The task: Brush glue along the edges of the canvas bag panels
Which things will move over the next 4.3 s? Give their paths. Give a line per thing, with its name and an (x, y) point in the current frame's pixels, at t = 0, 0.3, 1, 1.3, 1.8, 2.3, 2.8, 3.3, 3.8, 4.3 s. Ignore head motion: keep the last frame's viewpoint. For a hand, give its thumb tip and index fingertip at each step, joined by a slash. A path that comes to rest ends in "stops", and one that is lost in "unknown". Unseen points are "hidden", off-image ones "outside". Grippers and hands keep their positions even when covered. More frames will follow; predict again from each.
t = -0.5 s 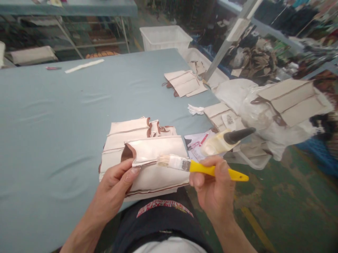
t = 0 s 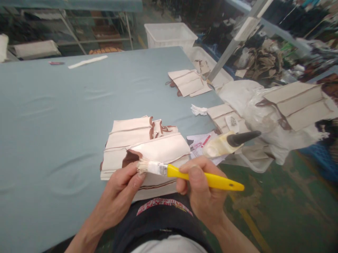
yellow-handled glue brush: (174, 171) (189, 172) (180, 157) (178, 155) (176, 155) (186, 158) (180, 169) (182, 168) (181, 153) (178, 158)
cream canvas bag panel with brown trim: (157, 163) (157, 162) (161, 166) (163, 167) (168, 172) (166, 173) (164, 180) (155, 174) (141, 164) (142, 160)
left hand: (144, 172)/(146, 185) (147, 169)/(149, 182) (153, 169)/(155, 169) (160, 170)/(161, 164) (164, 170)/(161, 169) (161, 177)/(160, 169) (159, 183)/(159, 175) (148, 168)/(149, 174) (129, 140)/(130, 141) (154, 156)/(153, 163)
right hand: (194, 167)/(183, 176) (200, 163)/(189, 174) (193, 150)/(185, 160) (186, 150)/(180, 156) (181, 155)/(178, 161) (197, 163)/(191, 166) (186, 178)/(181, 184) (186, 181)/(181, 179) (192, 158)/(185, 155) (186, 164)/(181, 161)

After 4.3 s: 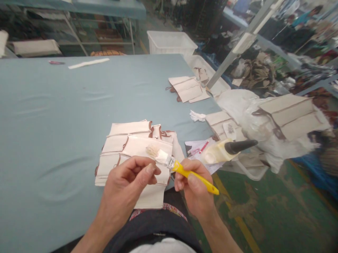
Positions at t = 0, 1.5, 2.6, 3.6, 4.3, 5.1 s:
yellow-handled glue brush: (178, 167) (170, 164) (170, 159) (170, 164) (171, 166) (172, 174)
left hand: (154, 164)/(152, 171) (157, 157)/(151, 166) (162, 155)/(154, 160) (150, 157)/(157, 163) (161, 164)/(157, 168) (164, 169)/(161, 175)
right hand: (186, 174)/(181, 170) (172, 173)/(170, 170) (174, 163)/(173, 160) (179, 165)/(175, 164) (178, 168)/(175, 169) (177, 171)/(172, 174)

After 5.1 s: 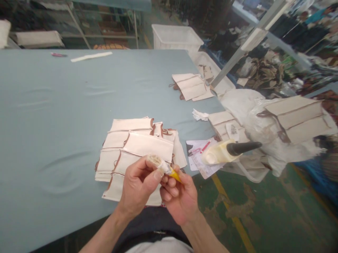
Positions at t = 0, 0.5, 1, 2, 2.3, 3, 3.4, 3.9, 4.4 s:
yellow-handled glue brush: (173, 174) (190, 171) (193, 174) (226, 196) (231, 206) (240, 201) (237, 215) (237, 235) (226, 228)
left hand: (165, 168)/(162, 174) (165, 174)/(162, 160) (168, 174)/(166, 178) (177, 194)/(167, 209) (196, 213)/(195, 214) (161, 197)/(154, 218) (192, 223)/(184, 234) (187, 221)/(185, 231) (176, 205)/(175, 220)
right hand: (178, 171)/(173, 174) (198, 162)/(187, 167) (209, 166)/(194, 171) (243, 188)/(225, 192) (250, 200)/(231, 201) (248, 193)/(237, 197) (254, 211)/(237, 214) (252, 244)/(238, 238) (231, 234)/(221, 233)

